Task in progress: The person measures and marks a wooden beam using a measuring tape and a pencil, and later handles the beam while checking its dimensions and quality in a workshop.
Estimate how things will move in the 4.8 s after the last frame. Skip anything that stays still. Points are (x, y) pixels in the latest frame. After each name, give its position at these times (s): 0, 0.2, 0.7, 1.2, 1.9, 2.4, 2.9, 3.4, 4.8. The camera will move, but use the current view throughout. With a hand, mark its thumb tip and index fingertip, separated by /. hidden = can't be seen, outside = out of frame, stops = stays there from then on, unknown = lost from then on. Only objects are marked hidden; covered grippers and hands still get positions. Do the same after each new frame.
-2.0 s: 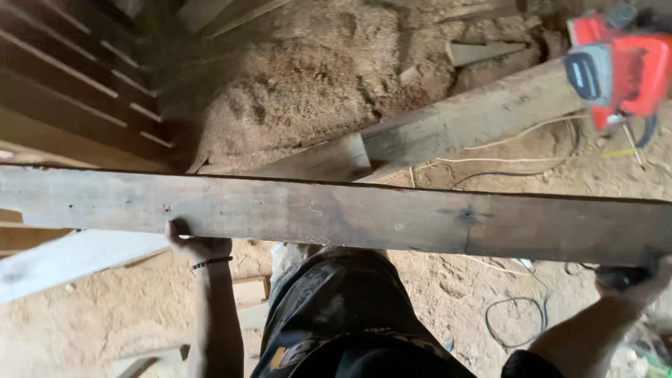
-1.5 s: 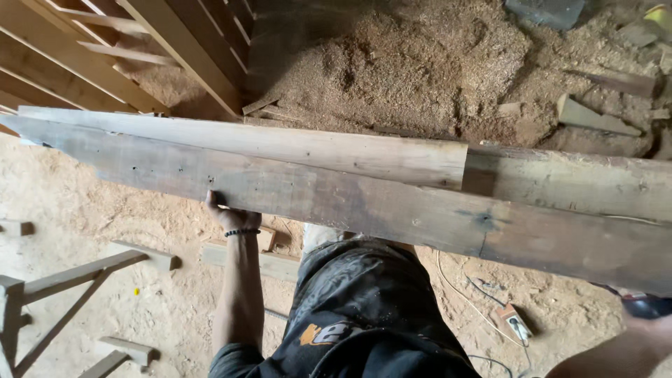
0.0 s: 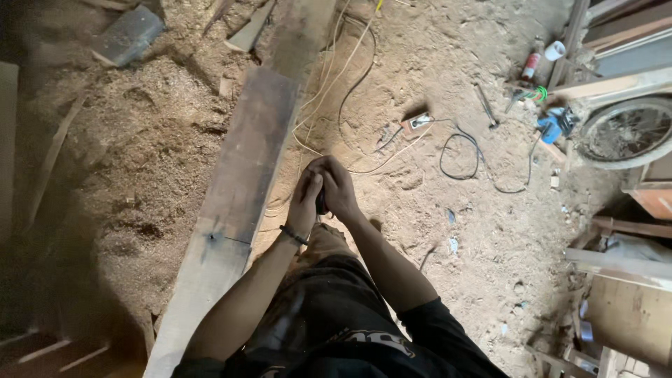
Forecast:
red and black tape measure: (321, 197) (320, 187) (275, 168) (242, 202) (237, 216) (225, 245) (220, 257) (221, 256) (208, 308)
left hand: (321, 178)/(318, 168) (328, 177)/(315, 159) (295, 171)/(284, 171) (244, 202)/(248, 216) (239, 224)/(237, 235) (229, 251)/(223, 257) (228, 257)/(218, 265) (226, 256)/(216, 264) (215, 291)/(205, 302)
right hand: (319, 173)/(310, 171) (323, 177)/(318, 173) (324, 138)/(325, 128) (283, 74)/(284, 69) (273, 76)/(276, 77) (277, 81)/(276, 80) (276, 80)/(275, 77) (273, 79)/(272, 76) (286, 73)/(284, 69)

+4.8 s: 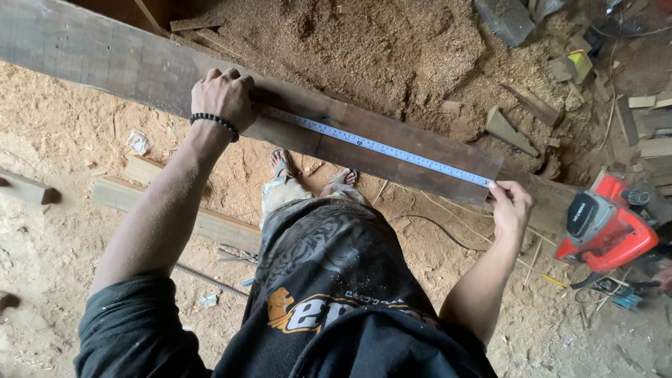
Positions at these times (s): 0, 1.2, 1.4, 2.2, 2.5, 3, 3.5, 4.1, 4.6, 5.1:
red and black tape measure: (242, 103) (254, 102) (265, 103) (250, 110) (301, 116) (386, 139) (531, 180) (506, 192) (454, 172) (349, 152)
pink striped pencil: hidden hidden hidden hidden hidden hidden hidden hidden outside (526, 188)
left hand: (261, 112)/(249, 100) (267, 108)/(252, 97) (288, 109)/(261, 95) (276, 125)/(285, 109) (314, 135)/(331, 97) (374, 143)/(364, 139) (505, 175)/(497, 172) (521, 200)/(512, 191) (467, 178)/(459, 179) (353, 157)/(346, 159)
right hand: (491, 186)/(495, 184) (496, 181)/(499, 171) (495, 180)/(497, 174) (497, 179)/(501, 180) (493, 179)/(493, 177) (561, 201)/(557, 200) outside (670, 218)/(653, 221) outside (515, 197)/(513, 199)

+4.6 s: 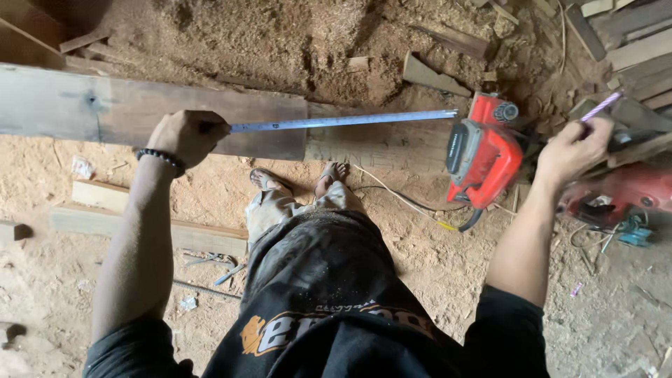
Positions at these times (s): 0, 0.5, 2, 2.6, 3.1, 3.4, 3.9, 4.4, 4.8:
red and black tape measure: (208, 129) (89, 131) (25, 105) (26, 103) (26, 105) (26, 105) (26, 105) (27, 172) (23, 166)
pink striped pencil: (598, 108) (323, 130) (120, 85) (110, 83) (103, 84) (103, 81) (115, 86) (112, 128) (117, 163)
left hand: (225, 133)/(228, 136) (113, 136)/(119, 140) (22, 102)/(29, 105) (26, 99)/(31, 101) (29, 101)/(29, 101) (26, 101)/(32, 105) (28, 102)/(30, 100) (33, 179)/(33, 179) (35, 174)/(30, 173)
right hand: (581, 136)/(582, 130) (314, 143)/(315, 146) (108, 97)/(115, 108) (100, 98)/(103, 101) (91, 97)/(99, 102) (90, 95)/(100, 98) (98, 87)/(98, 87) (105, 129)/(99, 126) (105, 169)/(99, 167)

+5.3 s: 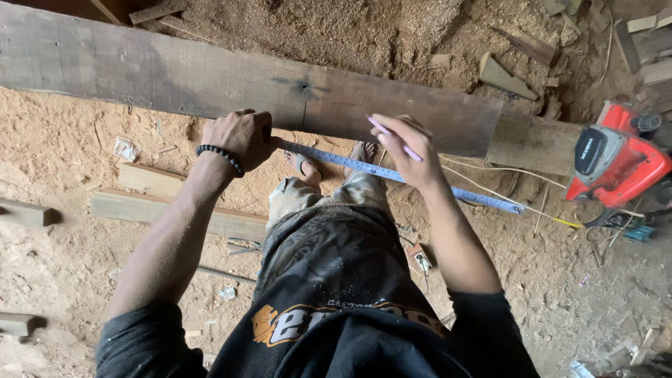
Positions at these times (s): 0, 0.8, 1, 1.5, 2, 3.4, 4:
red and black tape measure: (262, 134) (246, 159) (249, 155) (280, 143) (374, 137) (562, 146) (620, 185)
pink striped pencil: (395, 139) (351, 125) (350, 141) (423, 164) (444, 157) (561, 151) (561, 151)
left hand: (275, 149)/(262, 148) (263, 169)/(253, 170) (266, 168)/(252, 166) (299, 164)/(294, 153) (383, 161)/(375, 132) (554, 160)/(564, 137) (566, 290)/(576, 288)
right hand: (382, 139)/(372, 126) (337, 127)/(334, 127) (332, 144)/(331, 148) (402, 163)/(409, 167) (439, 158)/(441, 165) outside (566, 284)/(552, 283)

